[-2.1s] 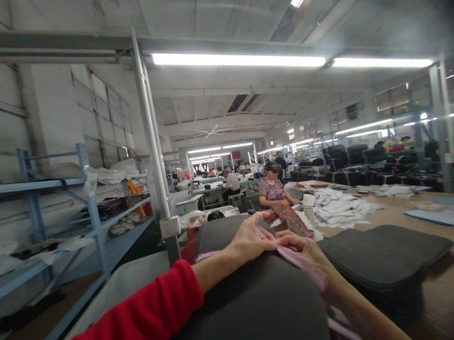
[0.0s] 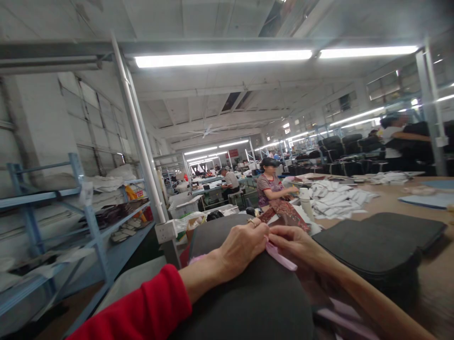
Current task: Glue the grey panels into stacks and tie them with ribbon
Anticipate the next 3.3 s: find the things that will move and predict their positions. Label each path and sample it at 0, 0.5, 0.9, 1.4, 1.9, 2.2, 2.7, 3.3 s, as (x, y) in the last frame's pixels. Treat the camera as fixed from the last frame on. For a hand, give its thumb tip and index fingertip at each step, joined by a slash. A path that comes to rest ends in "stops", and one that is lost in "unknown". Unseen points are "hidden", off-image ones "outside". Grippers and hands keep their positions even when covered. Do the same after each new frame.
left hand: (266, 239)/(266, 241) (264, 236)/(266, 238) (265, 235)/(259, 239) (257, 248)/(249, 254) (260, 249)/(251, 255) stops
right hand: (267, 239)/(263, 244) (266, 239)/(261, 242) (270, 236)/(262, 241) (275, 247)/(272, 251) (265, 240)/(258, 242) (267, 241)/(264, 246) (272, 241)/(265, 245) (271, 241)/(265, 246)

